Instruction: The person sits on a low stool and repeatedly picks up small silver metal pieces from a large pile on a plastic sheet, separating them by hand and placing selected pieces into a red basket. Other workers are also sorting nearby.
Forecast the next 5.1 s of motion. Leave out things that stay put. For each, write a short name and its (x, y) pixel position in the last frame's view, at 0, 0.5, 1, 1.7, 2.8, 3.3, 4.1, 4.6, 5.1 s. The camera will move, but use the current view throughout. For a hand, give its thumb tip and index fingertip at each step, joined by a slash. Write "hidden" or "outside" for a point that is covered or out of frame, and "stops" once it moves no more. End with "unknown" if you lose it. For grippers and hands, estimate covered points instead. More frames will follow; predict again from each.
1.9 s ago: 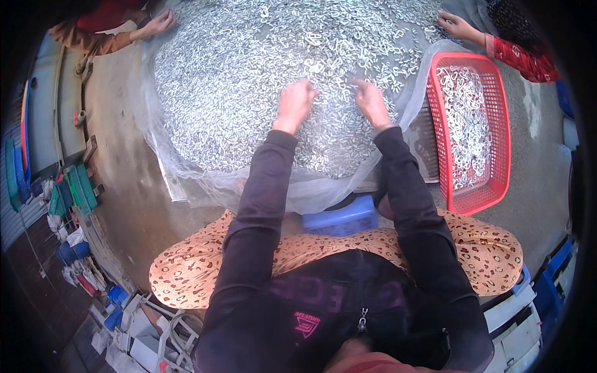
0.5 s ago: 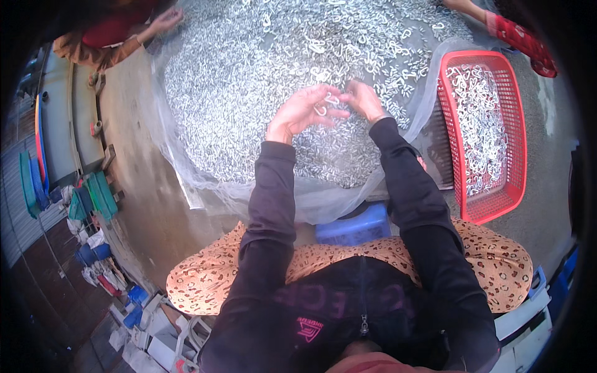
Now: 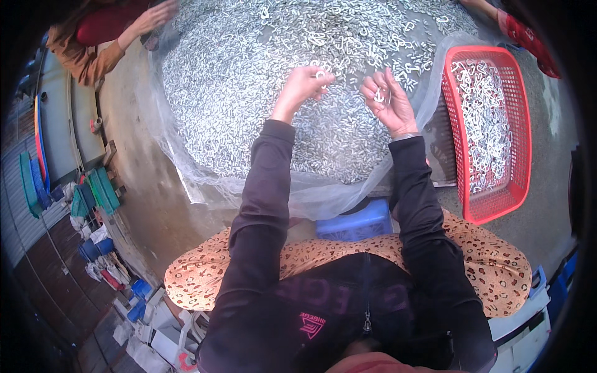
bunch of small silver hooks: (382, 96) (390, 96) (362, 108) hidden hidden hidden hidden hidden hidden
left hand: (330, 79)/(326, 81) (311, 94)/(304, 92) (356, 105)/(361, 92) (291, 75)/(280, 57) (305, 103)/(313, 82) (305, 106)/(307, 93) (320, 112)/(311, 82) (314, 106)/(313, 87) (284, 92)/(297, 85)
right hand: (395, 69)/(387, 85) (427, 81)/(378, 59) (372, 93)/(352, 77) (499, 104)/(530, 109) (339, 118)/(334, 108) (354, 96)/(346, 92) (343, 102)/(332, 106) (340, 111)/(324, 96) (344, 92)/(342, 91)

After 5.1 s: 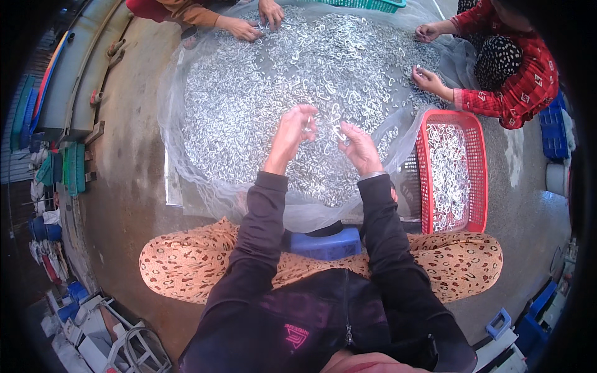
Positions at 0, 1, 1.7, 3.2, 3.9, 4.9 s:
tangled silver hooks: (340, 133) (350, 123) (345, 126) hidden hidden hidden
left hand: (307, 112)/(316, 111) (336, 123)/(339, 124) (335, 130)/(333, 129) (324, 142)/(318, 144) (328, 117)/(327, 127) (333, 123)/(334, 121)
right hand: (345, 125)/(343, 124) (356, 116)/(356, 110) (356, 122)/(354, 119) (360, 138)/(353, 125) (353, 154)/(358, 148) (360, 135)/(366, 130)

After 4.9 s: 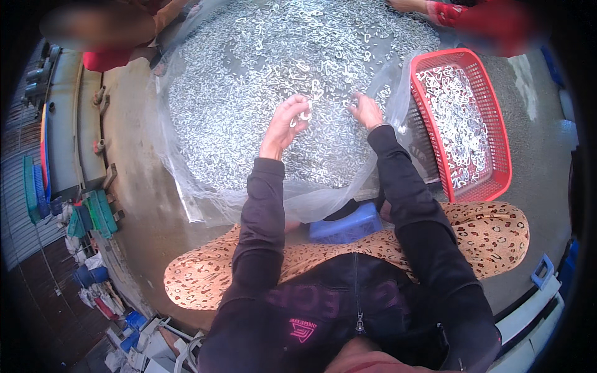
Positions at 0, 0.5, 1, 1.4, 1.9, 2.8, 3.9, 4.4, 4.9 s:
bunch of small silver hooks: (300, 117) (283, 122) (264, 126) (298, 119) (341, 113) hidden hidden hidden hidden
left hand: (308, 107)/(309, 104) (331, 117)/(327, 112) (251, 106)/(259, 119) (298, 110)/(295, 115) (276, 104)/(271, 104) (298, 95)/(295, 85) (292, 83)/(294, 66) (251, 1)/outside (290, 67)/(292, 61)
right hand: (350, 105)/(355, 98) (373, 90)/(374, 94) (311, 118)/(309, 114) (326, 107)/(334, 109) (345, 92)/(322, 93) (464, 91)/(490, 94) (303, 97)/(295, 86) (268, 2)/(273, 5) (329, 66)/(325, 70)

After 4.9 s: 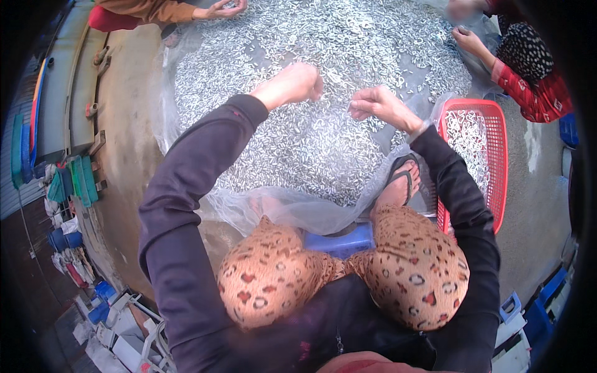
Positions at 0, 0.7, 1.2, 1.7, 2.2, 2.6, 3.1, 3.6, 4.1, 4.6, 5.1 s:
bunch of small silver hooks: hidden hidden (369, 136) (372, 127) (397, 123) (397, 120) (397, 117) hidden hidden hidden (366, 119)
left hand: (314, 92)/(317, 85) (313, 128)/(312, 122) (299, 97)/(309, 98) (315, 105)/(319, 118) (318, 119)/(317, 115) (319, 106)/(319, 104) (292, 101)/(302, 100) (323, 98)/(311, 99) (310, 95)/(306, 105) (337, 100)/(329, 99) (314, 99)/(313, 102)
right hand: (354, 106)/(348, 105) (360, 131)/(362, 135) (370, 134)/(358, 121) (375, 118)/(369, 116) (405, 120)/(391, 106) (365, 115)/(367, 112) (400, 111)/(397, 117) (341, 97)/(345, 96) (361, 116)/(358, 123) (350, 101)/(354, 96) (361, 111)/(359, 111)

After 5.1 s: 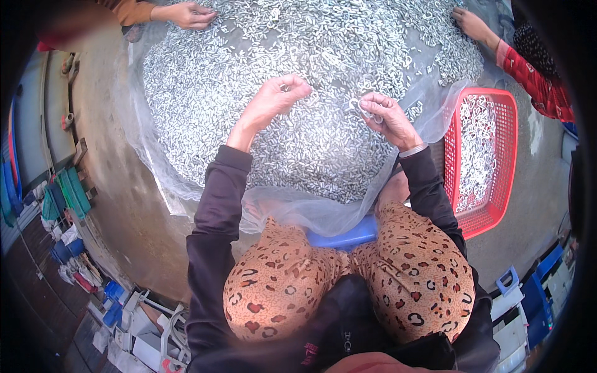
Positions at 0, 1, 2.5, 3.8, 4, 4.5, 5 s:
bunch of small silver hooks: (369, 112) (353, 102) (461, 139) hidden hidden hidden hidden
tangled silver hooks: hidden hidden hidden (323, 109) (323, 109) (352, 106) (355, 125)
left hand: (309, 93)/(307, 95) (299, 84)/(291, 98) (320, 59)/(311, 41) (308, 97)/(305, 78) (295, 94)/(299, 85) (322, 104)/(323, 93) (335, 103)/(341, 101)
right hand: (364, 103)/(362, 102) (350, 100)/(347, 101) (464, 118)/(462, 131) (354, 128)/(342, 107) (358, 114)/(358, 111) (355, 123)/(353, 90) (360, 126)/(362, 89)

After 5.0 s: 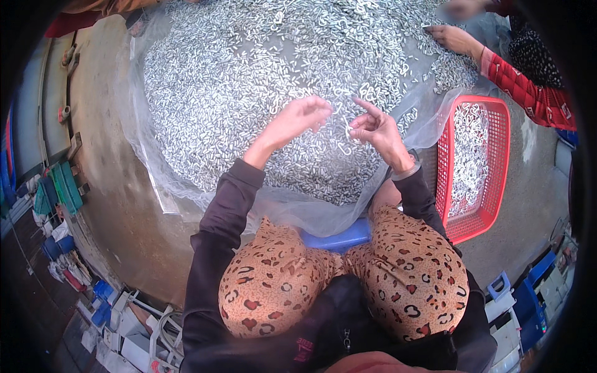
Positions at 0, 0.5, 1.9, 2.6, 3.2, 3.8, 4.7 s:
tangled silver hooks: (347, 133) (344, 123) (353, 111) (349, 127) (348, 118) (347, 128) (352, 147)
left hand: (328, 112)/(335, 109) (333, 120)/(338, 113) (327, 117)/(332, 112) (336, 134)/(333, 127) (334, 129)/(336, 122) (330, 130)/(336, 126) (340, 141)/(342, 138)
right hand: (352, 134)/(355, 99) (351, 123)/(349, 120) (369, 111)/(358, 108) (365, 119)/(354, 114) (355, 124)/(350, 120) (353, 132)/(348, 127) (360, 149)/(355, 145)

